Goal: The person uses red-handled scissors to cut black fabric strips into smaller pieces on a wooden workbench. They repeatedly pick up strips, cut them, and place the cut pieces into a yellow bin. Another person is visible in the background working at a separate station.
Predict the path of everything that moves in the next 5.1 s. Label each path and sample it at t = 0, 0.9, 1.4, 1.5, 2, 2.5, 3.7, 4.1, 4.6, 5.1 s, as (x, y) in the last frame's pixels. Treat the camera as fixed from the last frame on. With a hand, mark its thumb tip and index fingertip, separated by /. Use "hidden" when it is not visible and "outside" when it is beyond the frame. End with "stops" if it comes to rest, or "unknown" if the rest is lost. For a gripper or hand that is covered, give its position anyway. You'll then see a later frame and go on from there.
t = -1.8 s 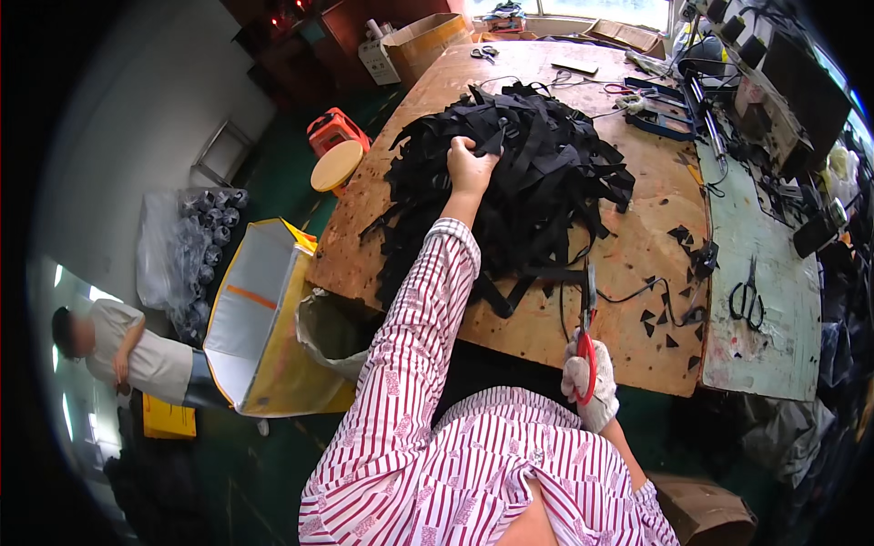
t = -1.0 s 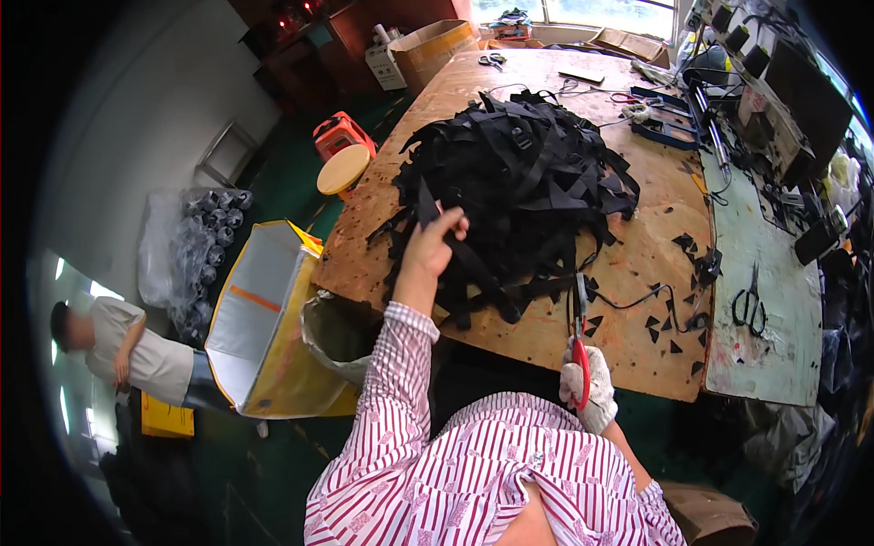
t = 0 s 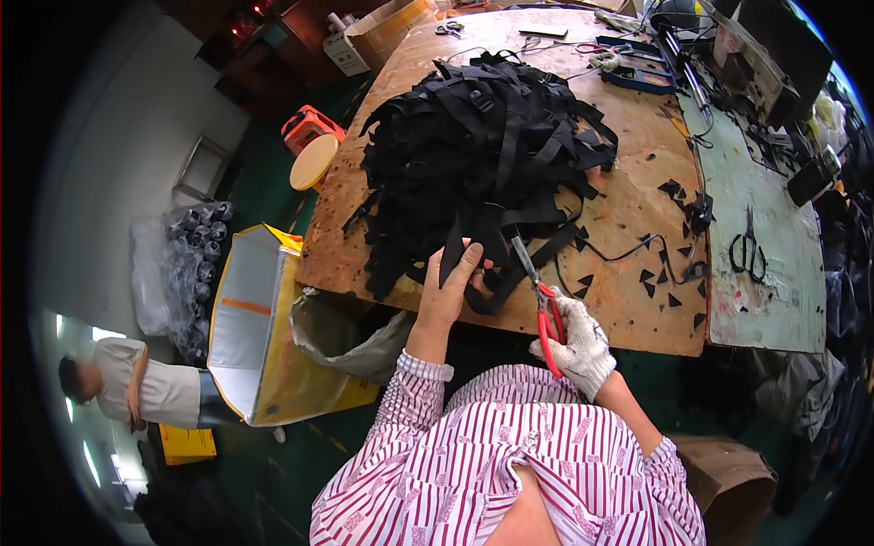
red-handled scissors: (539, 293) (539, 295) (540, 296) (540, 296) (549, 302) (601, 282) (591, 291) (563, 293) (553, 293) (555, 292)
bunch of black fabric straps: (471, 246) (495, 262) (502, 272) (505, 276) (511, 278) (482, 263) (504, 219) (490, 231) (501, 243) (514, 259)
left hand: (479, 243)/(480, 248) (509, 268)/(508, 272) (514, 276)/(510, 286) (514, 281)/(507, 292) (520, 284)/(515, 292) (486, 264)/(481, 240) (504, 227)/(509, 222) (497, 238)/(502, 242) (512, 243)/(516, 248) (525, 255)/(523, 273)
right hand: (532, 351)/(557, 302) (538, 336)/(551, 311) (533, 338)/(548, 313) (531, 337)/(548, 312) (540, 335)/(550, 316) (584, 309)/(591, 300) (572, 323)/(585, 307) (548, 340)/(567, 314) (541, 347)/(568, 303) (547, 333)/(562, 309)

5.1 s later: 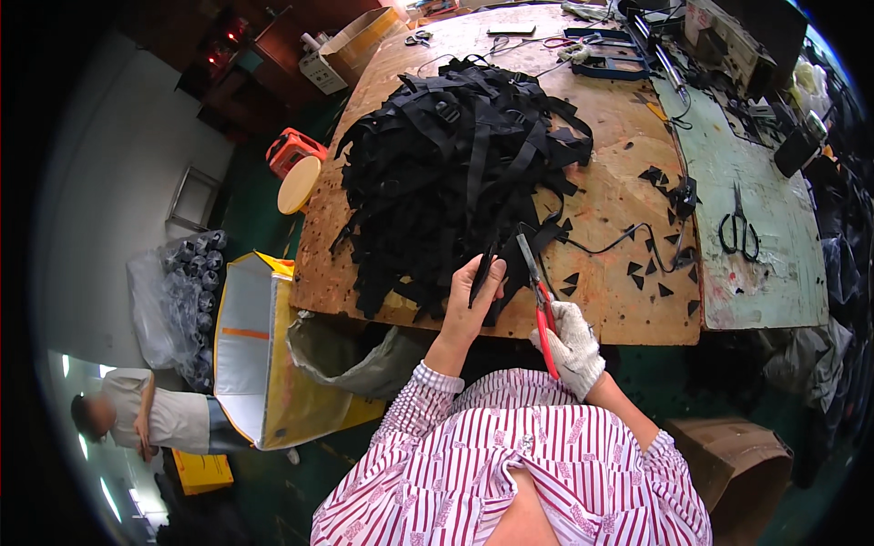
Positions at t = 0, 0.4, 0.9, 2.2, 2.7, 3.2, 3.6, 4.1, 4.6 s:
red-handled scissors: (539, 293) (539, 294) (541, 296) (586, 284) (584, 291) (589, 289) (592, 291) (574, 293) (547, 297)
bunch of black fabric straps: (492, 266) (499, 272) (506, 280) (426, 206) (483, 121) (488, 130) (488, 127) (461, 229) (467, 242)
left hand: (502, 261)/(503, 279) (509, 274)/(506, 289) (514, 284)/(512, 285) (443, 204)/(432, 180) (486, 127)/(475, 119) (493, 133)/(490, 128) (501, 135)/(504, 131) (471, 236)/(469, 223) (476, 238)/(483, 242)
right hand: (535, 336)/(549, 310) (532, 331)/(545, 312) (530, 332)/(541, 314) (572, 307)/(574, 302) (571, 310)/(575, 305) (575, 312)/(578, 304) (578, 310)/(581, 303) (557, 323)/(568, 310) (536, 339)/(551, 316)

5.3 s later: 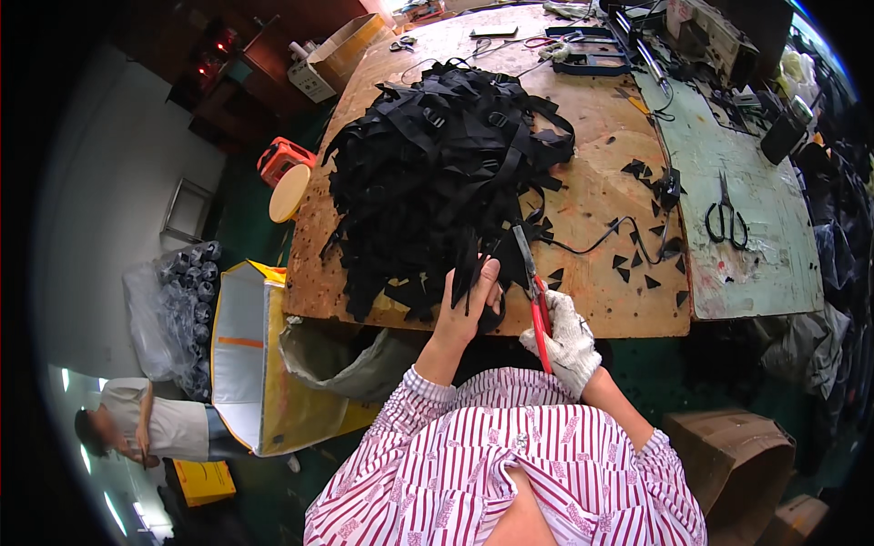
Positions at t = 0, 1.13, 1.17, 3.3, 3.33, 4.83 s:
red-handled scissors: (535, 289) (566, 277) (569, 275) (555, 271) (555, 272) (602, 271)
bunch of black fabric straps: (478, 262) (482, 279) (482, 279) (486, 211) (485, 213) (478, 277)
left hand: (496, 266)/(498, 268) (504, 292)/(504, 283) (504, 294)/(504, 284) (504, 213)/(504, 219) (507, 217)/(506, 222) (480, 278)/(479, 257)
right hand: (519, 337)/(544, 296) (540, 305)/(551, 293) (540, 303)/(555, 289) (540, 323)/(572, 278) (540, 323)/(572, 277) (588, 289)/(594, 283)

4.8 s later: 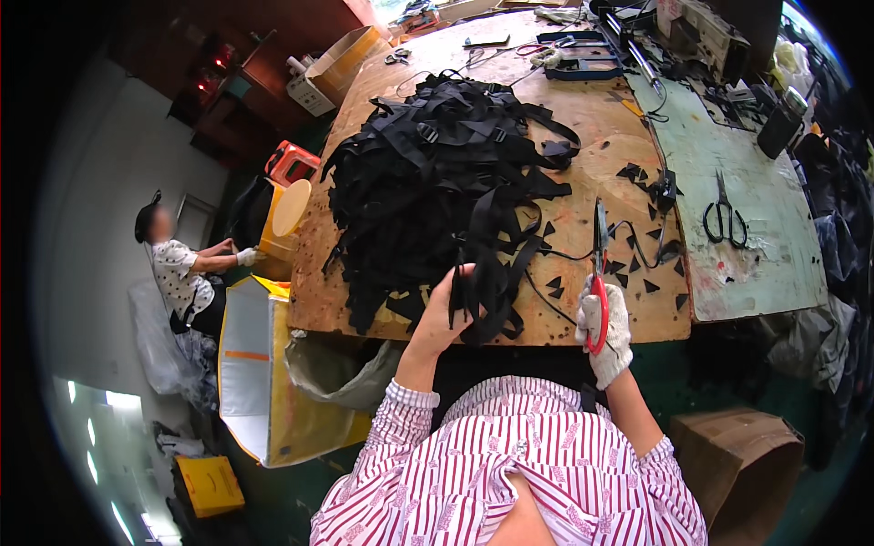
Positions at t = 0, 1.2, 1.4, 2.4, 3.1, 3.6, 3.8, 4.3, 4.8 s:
red-handled scissors: (598, 278) (617, 277) (613, 281) (552, 291) (548, 293) (550, 305) (574, 286) (589, 286) (600, 288)
bunch of black fabric straps: (474, 289) (548, 191) (537, 168) (493, 254) (498, 269) (506, 279) (523, 300) (320, 279) (406, 227)
left hand: (476, 291)/(474, 270) (542, 193)/(539, 186) (535, 170)/(534, 165) (517, 255)/(512, 253) (513, 267)/(506, 273) (514, 279)/(511, 278) (516, 296)/(519, 290) (272, 247)/(288, 232) (433, 223)/(420, 189)
right hand: (585, 297)/(591, 290) (609, 288)/(609, 277) (601, 292)/(603, 280) (540, 334)/(562, 304) (539, 331)/(552, 311) (541, 333)/(544, 320) (560, 310)/(558, 302) (580, 303)/(577, 296) (589, 305)/(591, 298)

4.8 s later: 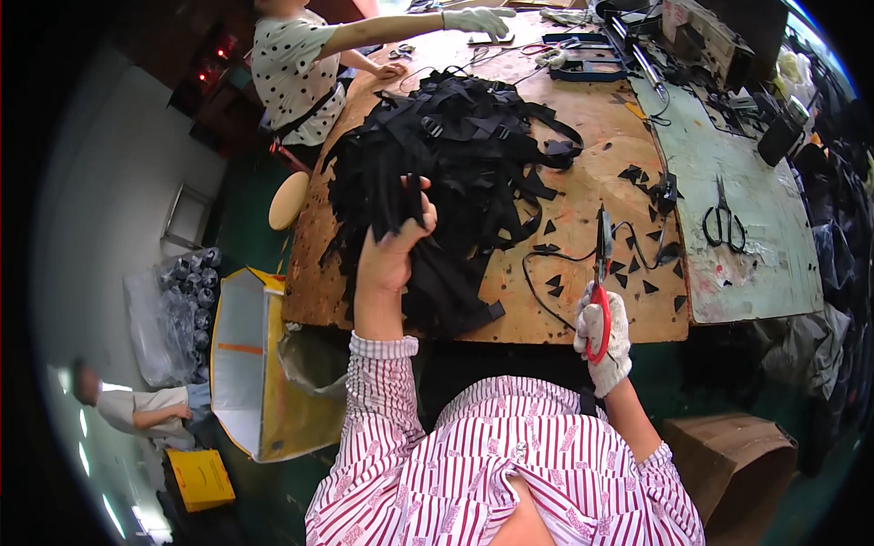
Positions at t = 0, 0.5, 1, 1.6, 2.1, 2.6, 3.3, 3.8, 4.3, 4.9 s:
red-handled scissors: (599, 287) (611, 287) (609, 289) (553, 296) (546, 294) (544, 297) (542, 302) (539, 301) (576, 290) (576, 295)
bunch of black fabric straps: (407, 218) (530, 199) (520, 173) (459, 240) (485, 262) (491, 265) (497, 282) (495, 285) (468, 283) (392, 217)
left hand: (435, 215)/(422, 180) (523, 192)/(529, 181) (512, 188)/(521, 177) (478, 248)/(482, 239) (508, 267)/(506, 250) (510, 270)/(508, 257) (508, 283)/(505, 269) (509, 287)/(506, 280) (478, 303)/(468, 269) (412, 213)/(396, 208)
right hand: (588, 304)/(590, 297) (595, 306)/(603, 296) (593, 308)/(601, 298) (539, 339)/(556, 308) (534, 339)/(555, 304) (532, 338)/(548, 312) (532, 333)/(541, 314) (535, 334)/(534, 324) (568, 310)/(566, 303) (567, 316)/(567, 308)

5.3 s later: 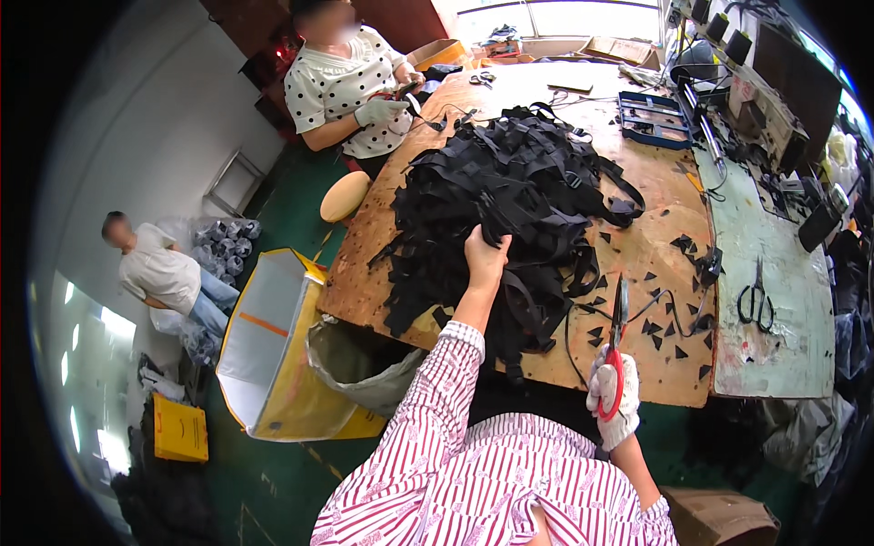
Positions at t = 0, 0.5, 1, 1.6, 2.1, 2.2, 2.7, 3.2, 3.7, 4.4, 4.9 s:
red-handled scissors: (615, 348) (616, 349) (573, 354) (572, 347) (571, 349) (572, 350) (571, 354) (577, 354) (615, 338) (600, 348) (598, 349)
bunch of black fabric straps: (494, 225) (362, 254) (479, 293) (511, 310) (518, 317) (518, 319) (521, 329) (534, 338) (533, 351) (339, 365) hidden
left hand: (506, 232)/(500, 232) (347, 236)/(363, 238) (501, 292)/(499, 289) (535, 310)/(533, 317) (538, 319)/(534, 331) (540, 322)/(534, 331) (538, 328)/(528, 323) (547, 343)/(540, 328) (538, 354)/(532, 339) (360, 350)/(343, 334) (454, 325)/(444, 311)
right hand: (602, 362)/(602, 356) (603, 367)/(606, 358) (561, 393)/(579, 366) (555, 385)/(580, 353) (556, 386)/(574, 360) (555, 386)/(574, 359) (558, 384)/(570, 364) (560, 381)/(572, 363) (607, 351)/(601, 345) (593, 361)/(590, 360) (590, 365)/(587, 362)

